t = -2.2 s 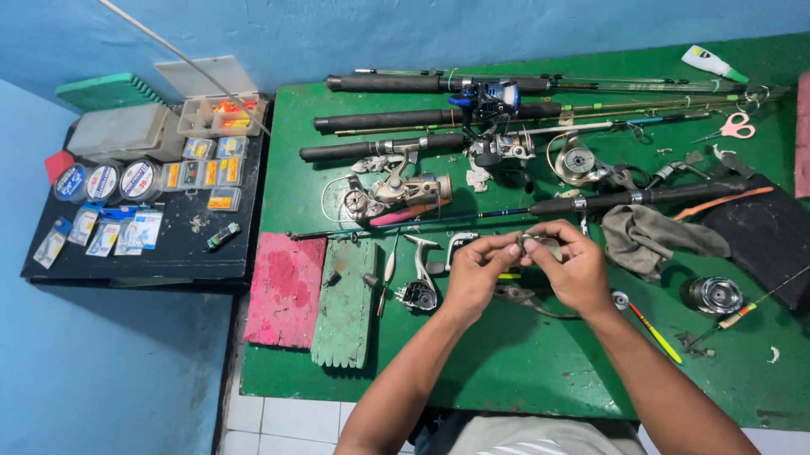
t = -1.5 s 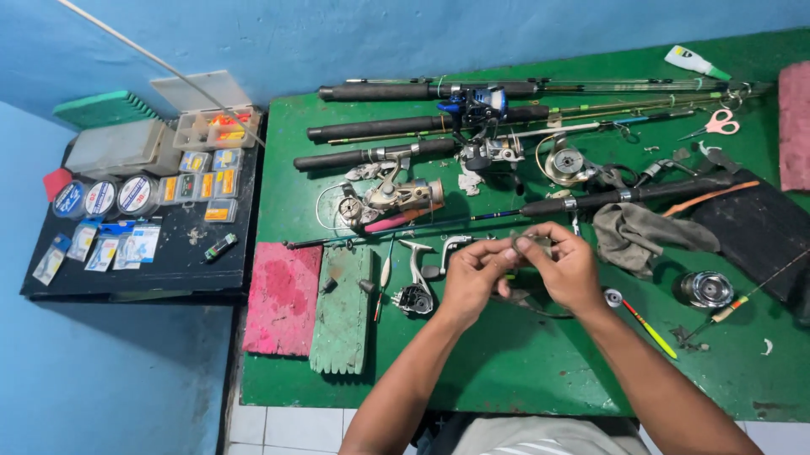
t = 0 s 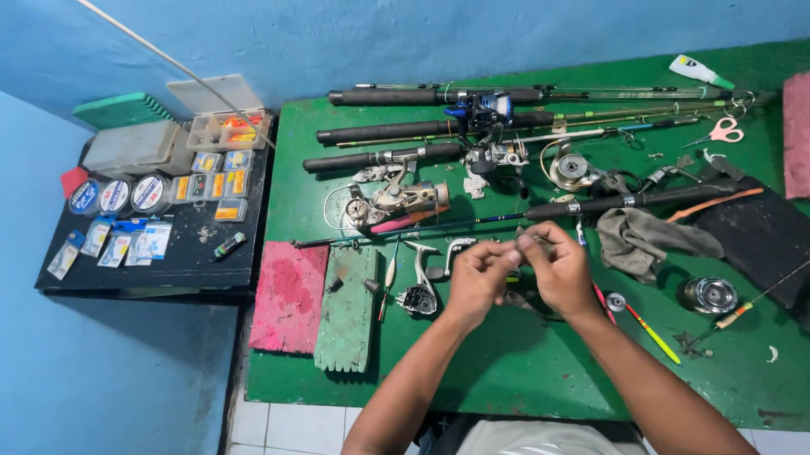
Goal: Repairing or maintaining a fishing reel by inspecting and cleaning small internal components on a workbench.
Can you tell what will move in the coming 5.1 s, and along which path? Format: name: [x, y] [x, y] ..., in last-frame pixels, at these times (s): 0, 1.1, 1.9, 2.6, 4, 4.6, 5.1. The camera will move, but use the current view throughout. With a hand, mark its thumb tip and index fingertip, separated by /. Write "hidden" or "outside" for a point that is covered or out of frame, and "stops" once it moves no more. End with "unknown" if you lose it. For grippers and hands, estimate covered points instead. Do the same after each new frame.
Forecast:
right hand: [527, 238]/[525, 238] [521, 237]/[521, 235] [517, 235]/[519, 221] [515, 239]/[515, 230] stops

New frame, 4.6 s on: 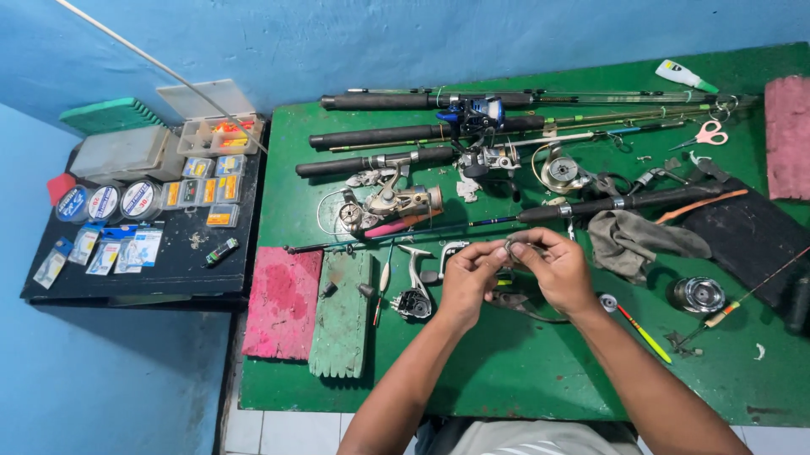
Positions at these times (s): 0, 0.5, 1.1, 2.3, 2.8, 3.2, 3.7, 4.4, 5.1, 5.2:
small round metal reel gear: [509, 248] [508, 245] [506, 246] [499, 241] [499, 244] stops
orange toothbrush: [701, 202] [701, 202] [701, 202] [701, 202] [701, 202] [701, 202] [698, 202] [696, 207] [546, 234] [538, 242]
grey cloth rag: [634, 241] [634, 241] [634, 241] [634, 241] [634, 241] [634, 241] [634, 241] [598, 223] [591, 210] [591, 210]
small grey sandpaper scrap: [521, 245] [518, 238] [518, 242] [522, 273] [526, 278] stops
left hand: [502, 254]/[503, 244] [502, 253]/[503, 243] [501, 253]/[502, 244] [495, 249]/[491, 228] [499, 255]/[490, 242] [501, 259]/[497, 239] [495, 258]/[491, 235] stops
right hand: [509, 244]/[508, 237] [511, 239]/[509, 238] [505, 244]/[508, 238] [528, 263]/[521, 260] [596, 293]/[608, 292] [594, 265]/[611, 271] [670, 231]/[658, 212] [708, 206]/[698, 194] [546, 239]/[533, 223] [528, 244]/[521, 229]

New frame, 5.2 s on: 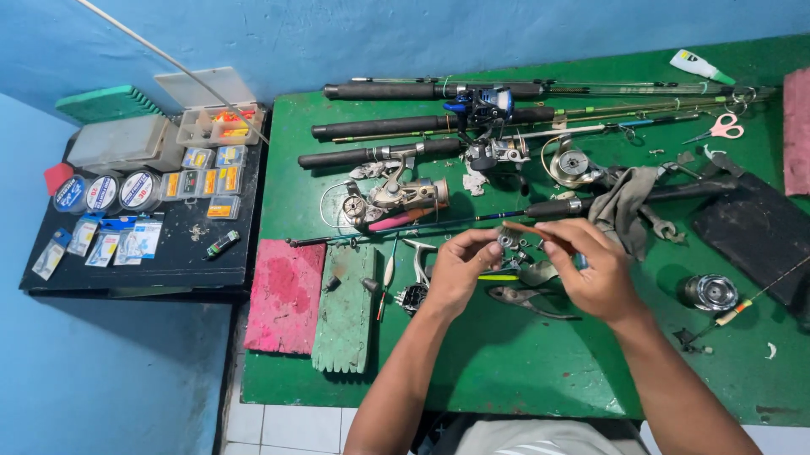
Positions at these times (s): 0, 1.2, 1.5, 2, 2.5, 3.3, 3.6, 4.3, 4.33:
small round metal reel gear: [505, 240] [507, 241] [507, 242] [510, 245] [501, 236] [481, 225] [484, 226] [489, 230] [489, 230]
orange toothbrush: [554, 238] [576, 239] [577, 239] [581, 238] [612, 225] [533, 247] [522, 252] stops
left hand: [500, 247]/[500, 232] [511, 256]/[503, 234] [510, 256]/[504, 235] [515, 259]/[507, 237] [504, 246]/[497, 225] [476, 228]/[477, 223] [482, 231]/[477, 223] [491, 236]/[486, 222] [488, 235]/[484, 221]
right hand: [542, 240]/[536, 224] [541, 236]/[552, 244] [537, 237]/[547, 242] [542, 239]/[555, 243] [585, 215]/[590, 224] [532, 250]/[524, 237] [520, 256]/[503, 236] stops

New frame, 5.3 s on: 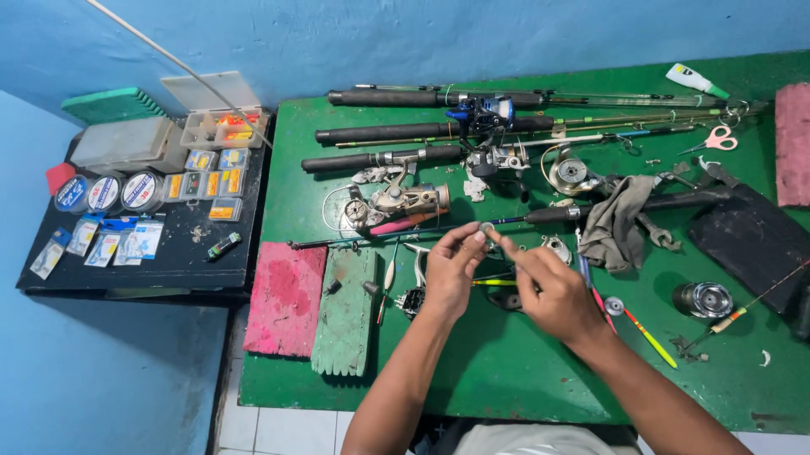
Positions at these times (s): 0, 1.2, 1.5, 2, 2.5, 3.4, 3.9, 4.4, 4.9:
small round metal reel gear: [487, 229] [490, 232] [491, 233] [486, 227] [488, 229] [501, 237] [495, 236] [486, 230] [489, 238]
orange toothbrush: [520, 260] [523, 257] [524, 257] [545, 244] [530, 252] [525, 253] [524, 254] [517, 259] [527, 265]
left hand: [482, 235]/[478, 223] [488, 239]/[482, 226] [492, 240]/[487, 227] [480, 234]/[477, 218] [485, 236]/[485, 217] [499, 246]/[494, 229] [496, 243]/[492, 228] [485, 240]/[481, 224] [488, 244]/[485, 233]
right hand: [519, 261]/[499, 246] [520, 259]/[503, 241] [521, 258]/[505, 242] [542, 242]/[537, 213] [528, 253]/[515, 228] [522, 247]/[509, 227] [515, 251]/[504, 230] [513, 264]/[502, 247] [518, 266]/[508, 246]

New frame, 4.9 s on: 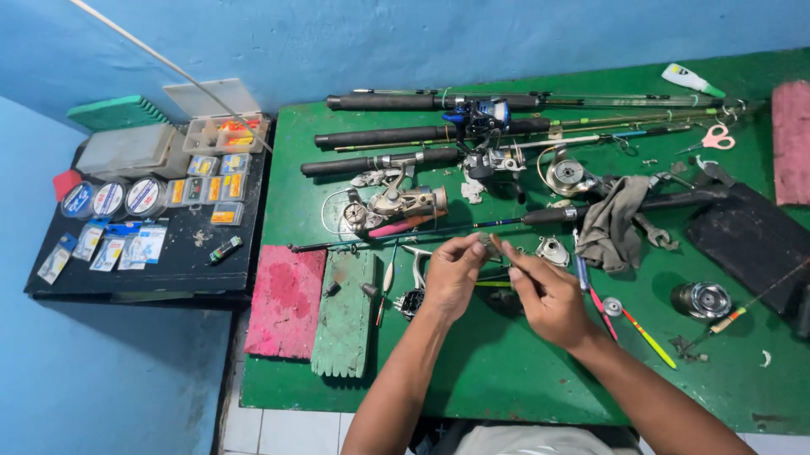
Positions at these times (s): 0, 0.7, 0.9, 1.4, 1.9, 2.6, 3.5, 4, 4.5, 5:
small round metal reel gear: [485, 240] [488, 243] [485, 240] [481, 236] [480, 238] hidden [480, 257] [493, 232] [499, 236] [498, 242]
orange toothbrush: [520, 267] [518, 262] [519, 260] [515, 263] [541, 250] [506, 248] [538, 220] [539, 242] [553, 240] [559, 239]
left hand: [484, 246]/[480, 235] [491, 248]/[487, 241] [485, 246]/[482, 237] [479, 240]/[477, 233] [485, 242]/[474, 227] [518, 280]/[517, 266] [481, 263]/[472, 250] [489, 235]/[485, 221] [495, 243]/[490, 226] [508, 251]/[496, 227]
right hand: [512, 267]/[501, 247] [510, 261]/[499, 242] [509, 259]/[497, 240] [506, 270]/[499, 263] [533, 250]/[526, 229] [518, 263]/[502, 238] [539, 223]/[525, 207] [532, 240]/[518, 232] [530, 229]/[542, 253] [517, 236]/[539, 255]

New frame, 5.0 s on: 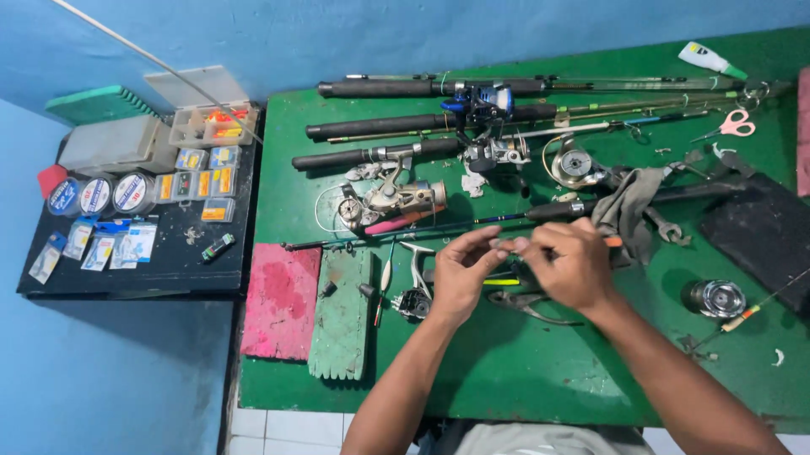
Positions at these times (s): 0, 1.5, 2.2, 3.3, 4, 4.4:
orange toothbrush: [561, 244] [561, 244] [582, 229] [566, 247] [569, 248] [574, 246]
left hand: [507, 254]/[495, 227] [509, 251]/[495, 227] [484, 239]/[485, 218] [498, 250]/[475, 225] [503, 252]/[479, 230] [504, 254]/[478, 229]
right hand: [516, 241]/[539, 260] [509, 243]/[539, 259] [549, 214]/[552, 228] [517, 239]/[546, 263] [520, 242]/[551, 265] [527, 238]/[558, 263]

